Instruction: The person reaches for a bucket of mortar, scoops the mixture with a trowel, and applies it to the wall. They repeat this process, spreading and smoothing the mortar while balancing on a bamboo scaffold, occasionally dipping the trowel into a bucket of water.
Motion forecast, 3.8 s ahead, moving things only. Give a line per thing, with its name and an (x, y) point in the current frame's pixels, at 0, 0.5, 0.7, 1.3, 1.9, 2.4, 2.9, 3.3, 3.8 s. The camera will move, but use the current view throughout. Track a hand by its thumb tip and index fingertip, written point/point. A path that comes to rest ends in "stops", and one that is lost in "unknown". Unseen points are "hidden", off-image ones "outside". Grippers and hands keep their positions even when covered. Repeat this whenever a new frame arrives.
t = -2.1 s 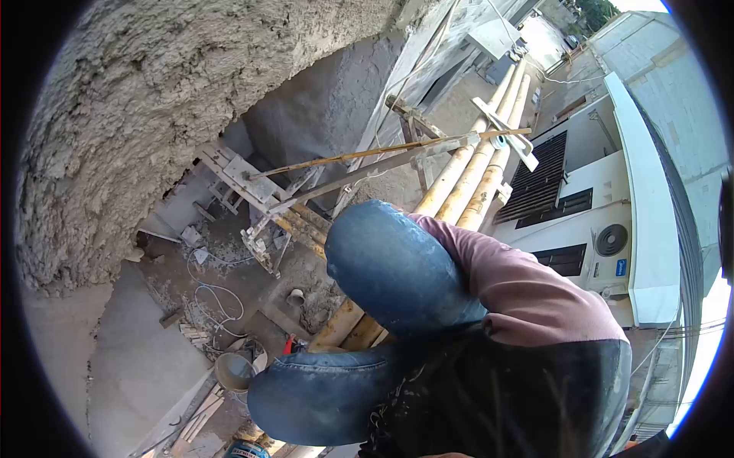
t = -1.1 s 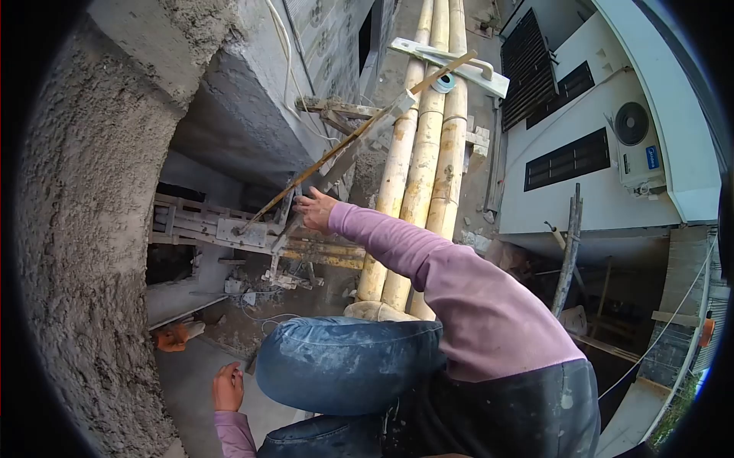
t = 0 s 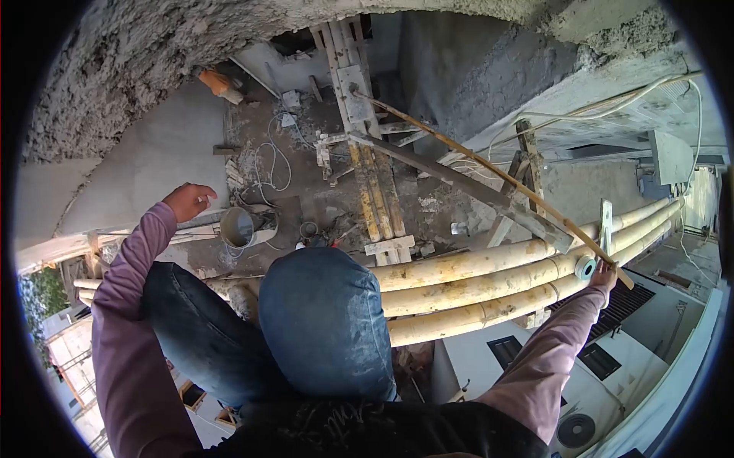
long thin bamboo pole: (505, 175) (515, 154) (537, 163) (236, 167) (91, 297) (149, 276) (148, 262) (134, 219) (135, 207)
left hand: (205, 205)/(212, 198) (196, 204)/(205, 195) (191, 204)/(200, 195) (156, 225)/(161, 207) (132, 209)/(135, 200) (141, 204)/(146, 187) (147, 192)/(151, 174) (161, 182)/(167, 165) (162, 173)/(170, 157)
right hand: (617, 261)/(611, 259) (644, 241)/(643, 237) (657, 237)/(654, 235) unknown

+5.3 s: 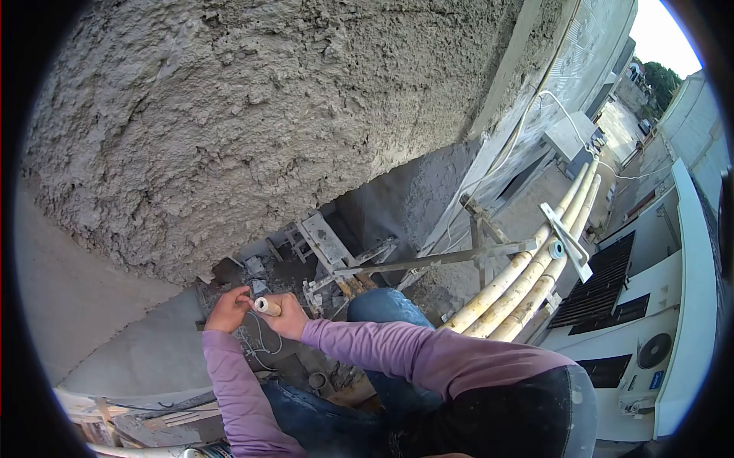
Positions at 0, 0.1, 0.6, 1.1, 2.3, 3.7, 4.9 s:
long thin bamboo pole: (270, 307) (269, 308) (268, 305) (290, 320) (303, 321) (298, 304) (286, 354)
left hand: (248, 305)/(246, 289) (248, 305)/(247, 290) (248, 305)/(247, 290) (245, 306)/(241, 291) (259, 306)/(256, 299) (262, 314)/(260, 303) (218, 326)/(213, 312)
right hand: (255, 309)/(260, 309) (255, 310)/(259, 309) (259, 309)/(262, 307) (266, 298)/(281, 306) (289, 321)/(285, 313) (280, 309)/(289, 310) (272, 341)/(278, 345)

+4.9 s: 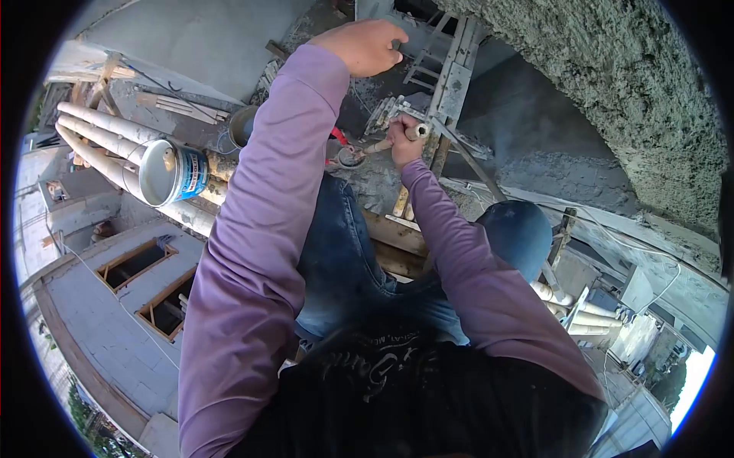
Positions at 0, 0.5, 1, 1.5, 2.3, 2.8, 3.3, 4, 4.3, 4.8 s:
long thin bamboo pole: (388, 143) (446, 142) (585, 169) (696, 206) (677, 326) hidden (709, 259) (595, 315) (574, 311) (561, 296)
grey mortar bucket: (349, 157) (266, 186) (390, 239) (390, 211) (390, 182) (488, 194) (424, 194) (438, 170) (414, 178) (426, 181)
left hand: (397, 54)/(400, 38) (378, 88)/(404, 65) (465, 196)/(458, 179) (659, 230)/(626, 218) (416, 154)/(398, 148) (443, 147)/(438, 159) (442, 166)/(428, 169) (432, 147)/(424, 156) (407, 149)/(399, 156) (410, 156)/(407, 173)
right hand: (391, 120)/(391, 129) (645, 31)/(646, 105) unknown

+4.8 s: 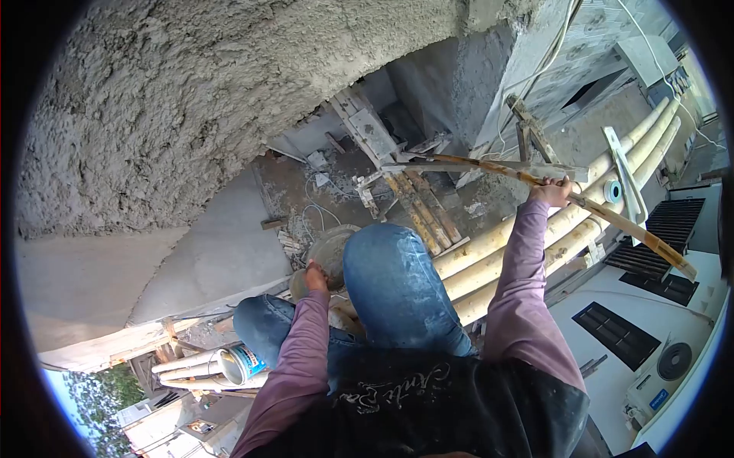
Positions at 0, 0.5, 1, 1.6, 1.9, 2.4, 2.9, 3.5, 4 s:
long thin bamboo pole: (556, 190) (550, 179) (545, 177) (229, 299) stops
grey mortar bucket: (336, 256) (349, 240) (349, 242) (283, 274) (251, 311) (257, 363) (266, 366) (267, 364) (271, 362)
left hand: (309, 257)/(316, 268) (313, 256)/(321, 269) (313, 259)/(319, 271) (237, 274)/(242, 299) (220, 315)/(231, 333) (236, 368)/(249, 375) (254, 390)/(265, 394) (257, 393)/(264, 390) (262, 391)/(267, 386)
right hand: (566, 177)/(560, 183) (567, 173)/(565, 175) (564, 180)/(562, 187) (515, 189)/(515, 186) (399, 181)/(397, 180) (217, 318)/(229, 311) (237, 376)/(239, 373) (241, 371)/(242, 369) (227, 354)/(225, 354)

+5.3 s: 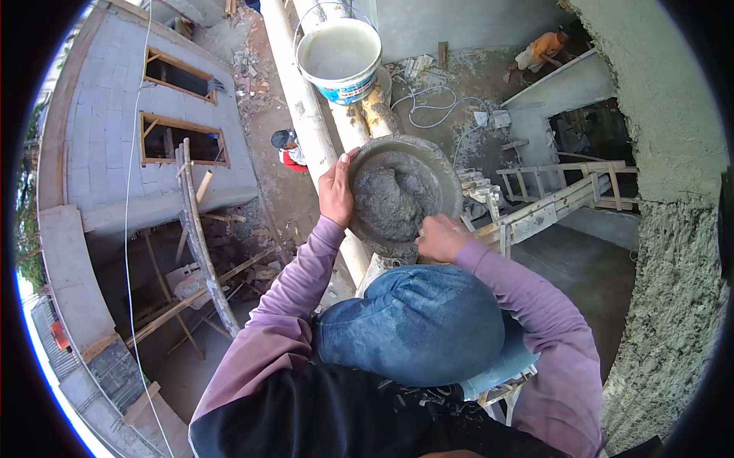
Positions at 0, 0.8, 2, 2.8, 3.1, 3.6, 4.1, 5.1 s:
wooden-handled trowel: (422, 231) (405, 196) (421, 217) (425, 180) (419, 189) (420, 207) (435, 218) (459, 188)
left hand: (342, 156)/(355, 151) (362, 108)/(373, 117) (362, 38)/(357, 58) (361, 115)/(361, 108) (355, 119)/(367, 123) (349, 164)/(350, 154) (359, 174)/(357, 162) (349, 165)/(350, 157)
right hand: (426, 241)/(435, 233) (416, 215)/(418, 214) (441, 249)/(448, 232) (430, 187)/(430, 186) (434, 218)/(435, 214) (442, 233)/(443, 223) (457, 243)/(458, 232) (466, 229)/(469, 217)

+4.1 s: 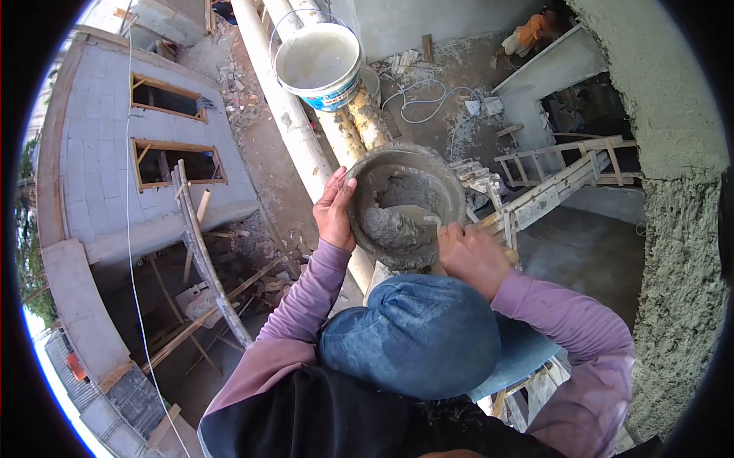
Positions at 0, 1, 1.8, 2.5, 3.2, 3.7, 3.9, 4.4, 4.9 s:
wooden-handled trowel: (434, 220) (455, 186) (441, 213) (419, 241) (434, 173) (444, 200) (438, 225) (426, 247) (429, 208)
left hand: (351, 183)/(348, 171) (340, 175)/(341, 165) (350, 173)/(345, 162) (334, 175)/(338, 167) (352, 173)/(353, 164) (358, 178)/(357, 168) (353, 179)/(352, 170) (348, 180)/(348, 173) (337, 190)/(330, 171)
right hand: (459, 244)/(459, 232) (467, 229)/(469, 215) (463, 241)/(466, 229) (439, 237)/(436, 252) (452, 207)/(453, 198) (454, 226)/(456, 216) (457, 247)/(459, 235) (433, 262)/(440, 259) (438, 235)/(439, 228)

